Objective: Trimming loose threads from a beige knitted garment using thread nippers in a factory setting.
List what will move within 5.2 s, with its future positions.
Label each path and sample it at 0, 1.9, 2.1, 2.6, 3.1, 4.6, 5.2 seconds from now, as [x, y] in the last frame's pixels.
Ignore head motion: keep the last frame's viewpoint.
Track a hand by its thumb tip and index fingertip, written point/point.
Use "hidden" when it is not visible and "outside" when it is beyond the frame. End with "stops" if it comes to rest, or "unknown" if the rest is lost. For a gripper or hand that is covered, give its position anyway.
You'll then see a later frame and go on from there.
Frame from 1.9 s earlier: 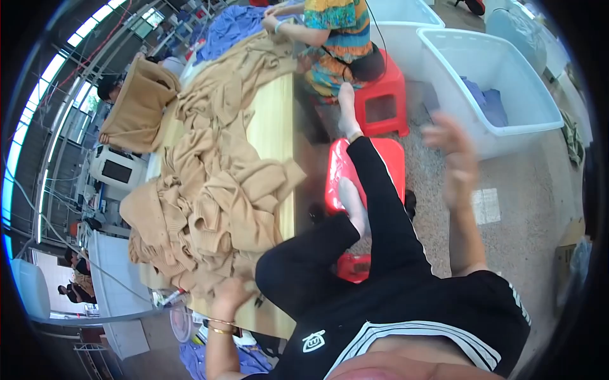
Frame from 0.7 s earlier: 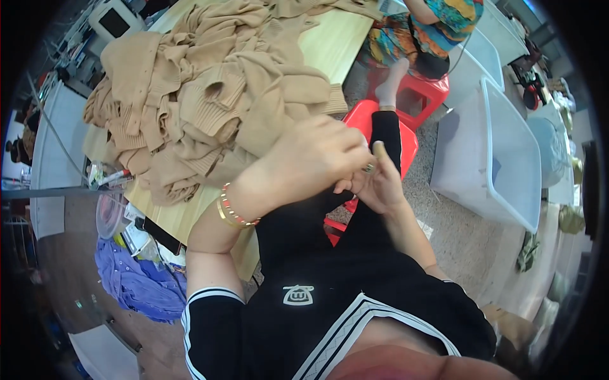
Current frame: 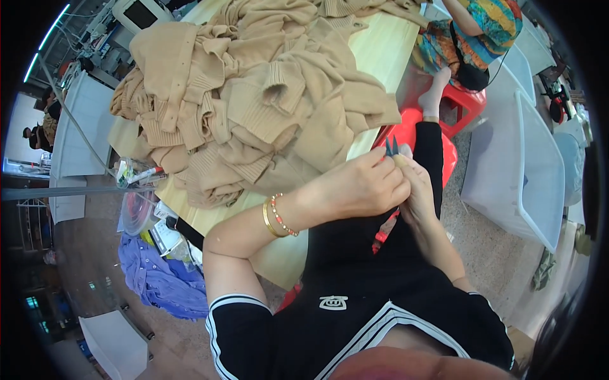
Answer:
metal thread nippers: [392, 150] [401, 189] [398, 189] [406, 195] hidden [498, 192] [541, 241]
beige knitted cardigan: [309, 119] [208, 65] [267, 113] [315, 132] [328, 139] [347, 126] [394, 152]
beige knitted garment: hidden hidden hidden hidden hidden [234, 125] [269, 129]
right hand: [400, 159]/[386, 157] [398, 188]/[389, 190] [393, 188]/[385, 192] [393, 196]/[389, 190] [401, 125]/[401, 127] [466, 193]/[466, 184] [531, 235]/[524, 222]

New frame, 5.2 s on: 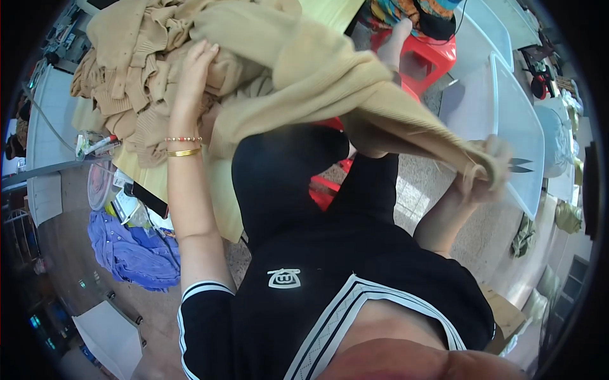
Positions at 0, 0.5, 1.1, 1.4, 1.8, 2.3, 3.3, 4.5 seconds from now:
metal thread nippers: [515, 165] hidden hidden hidden [502, 169] [499, 95] hidden [365, 105]
beige knitted cardigan: [324, 81] [385, 91] [345, 86] [347, 84] [355, 85] [287, 79] [293, 81] [311, 101]
beige knitted garment: [209, 81] [245, 60] [141, 62] [168, 53] [176, 57] stops
left hand: [212, 45]/[212, 40] [256, 42]/[254, 3] [89, 73]/[82, 59] [162, 50]/[160, 24] [216, 18]/[225, 9] [154, 133]/[185, 50] [255, 107]/[256, 89] [304, 85]/[299, 89]
right hand: [505, 177]/[495, 163] [529, 164]/[524, 160] [504, 162]/[502, 154] [498, 157]/[497, 148] [494, 165]/[491, 159] [484, 88]/[480, 82] [374, 96]/[358, 98] [344, 116]/[340, 109]

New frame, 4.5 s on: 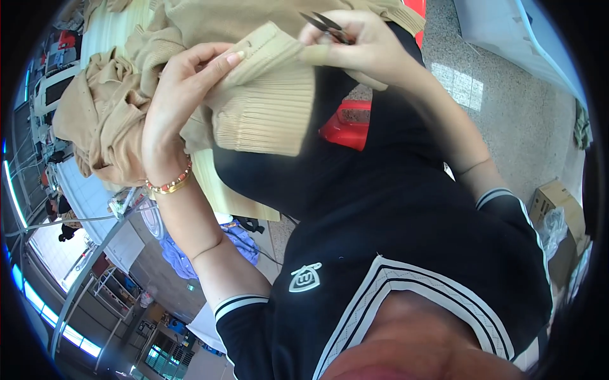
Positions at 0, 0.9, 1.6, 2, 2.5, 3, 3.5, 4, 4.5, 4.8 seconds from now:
metal thread nippers: [328, 28] [383, 11] [359, 28] [356, 31] [401, 10] [398, 15] [327, 37] [333, 23] [446, 36] [474, 14]
beige knitted cardigan: [262, 62] [280, 2] [285, 16] [282, 20] [293, 25] [299, 35] [276, 42] [271, 41] [279, 15] [267, 27]
left hand: [240, 53]/[245, 55] [310, 15]/[306, 4] [313, 18]/[313, 5] [318, 23]/[322, 9] [323, 26]/[331, 22] [297, 17]/[310, 21] [292, 19]/[306, 4] [289, 18]/[302, 5] [290, 45]/[296, 38] [303, 30]/[316, 25]
right hand: [306, 58]/[301, 50] [380, 28]/outside [360, 32]/[356, 5] [366, 37]/[356, 5] [378, 38]/[368, 22] [368, 13]/outside [341, 48]/[321, 26] [332, 45]/[319, 6] [405, 51]/[417, 42] [441, 22]/[443, 17]

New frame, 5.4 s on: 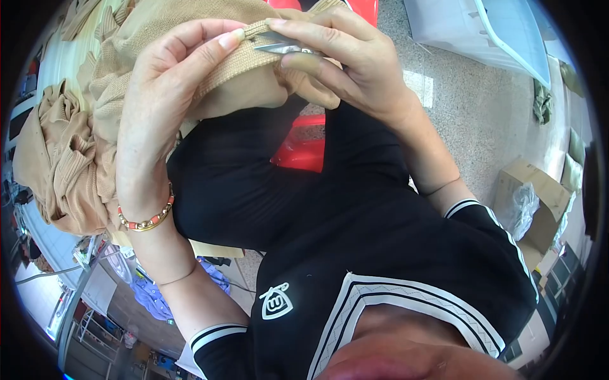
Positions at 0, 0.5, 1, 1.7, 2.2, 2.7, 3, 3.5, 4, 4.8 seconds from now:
metal thread nippers: [284, 45] [277, 45] [295, 44] [284, 41] [254, 64] outside outside [258, 72] [253, 76] [246, 83]
beige knitted cardigan: [214, 52] [215, 66] [218, 74] [211, 88] [151, 68] [154, 58] [228, 54] [212, 78] [217, 89] [226, 112]
left hand: [233, 34]/[248, 32] [230, 33]/[248, 33] [220, 46]/[240, 41] [177, 84]/[190, 62] [191, 100]/[197, 81] [174, 93]/[151, 78] [209, 52]/[229, 37] [209, 64]/[227, 42] [211, 67]/[230, 40] [197, 96]/[198, 60]
right hand: [302, 59]/[283, 25] [301, 59]/[277, 35] [268, 69]/[269, 48] [259, 52]/[257, 19] [239, 89]/[235, 76] [375, 4]/outside [370, 17]/[367, 10] [269, 82]/[242, 51] [262, 81]/[233, 55] [264, 79]/[246, 65]

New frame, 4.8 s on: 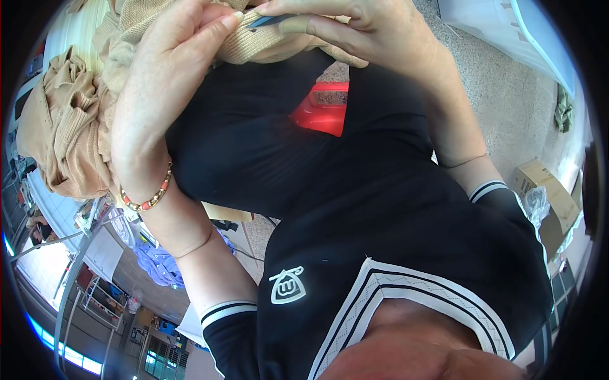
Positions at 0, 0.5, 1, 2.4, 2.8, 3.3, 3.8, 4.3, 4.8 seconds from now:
metal thread nippers: [271, 20] [291, 5] outside hidden [100, 199] [104, 164] [99, 138] stops
beige knitted cardigan: [247, 38] [238, 33] [261, 22] [255, 32] [287, 37] stops
left hand: [214, 18]/outside [229, 2]/outside [213, 45]/[196, 36] [215, 12]/[224, 19] [210, 132]/[222, 95] [190, 66]/[201, 46] [202, 51]/[209, 38] [208, 47]/[212, 39] [212, 46]/[215, 41]
right hand: [292, 18]/outside [271, 35]/[276, 19] outside [248, 23]/[224, 8] [136, 159]/[89, 152] [145, 145]/[106, 140] [141, 127]/[108, 102] [144, 142]/[109, 117] [147, 134]/[105, 119]

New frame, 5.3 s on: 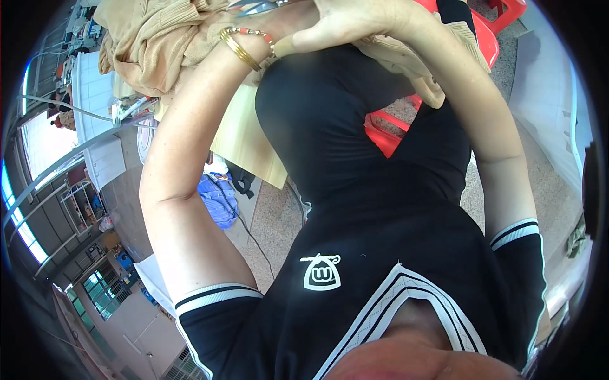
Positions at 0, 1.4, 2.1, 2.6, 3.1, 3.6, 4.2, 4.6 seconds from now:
metal thread nippers: [259, 7] outside [263, 37] [254, 29] [297, 10] [413, 53] [383, 35] [395, 32]
beige knitted cardigan: [392, 52] [392, 52] [392, 52] [392, 52] [392, 52] [319, 25] [339, 34] [344, 33]
left hand: [361, 17]/[356, 17] [336, 21]/[358, 7] [304, 16]/[310, 3] [282, 13]/outside [321, 24]/[326, 8] [226, 50]/[231, 37] [248, 43]/[269, 34] [255, 23]/[271, 5]
right hand: [281, 46]/[243, 2] [281, 12]/[270, 7] [274, 76]/[247, 28] [282, 50]/[260, 12] [315, 38]/outside [375, 52]/outside [365, 44]/[360, 29] [373, 41]/[367, 25]

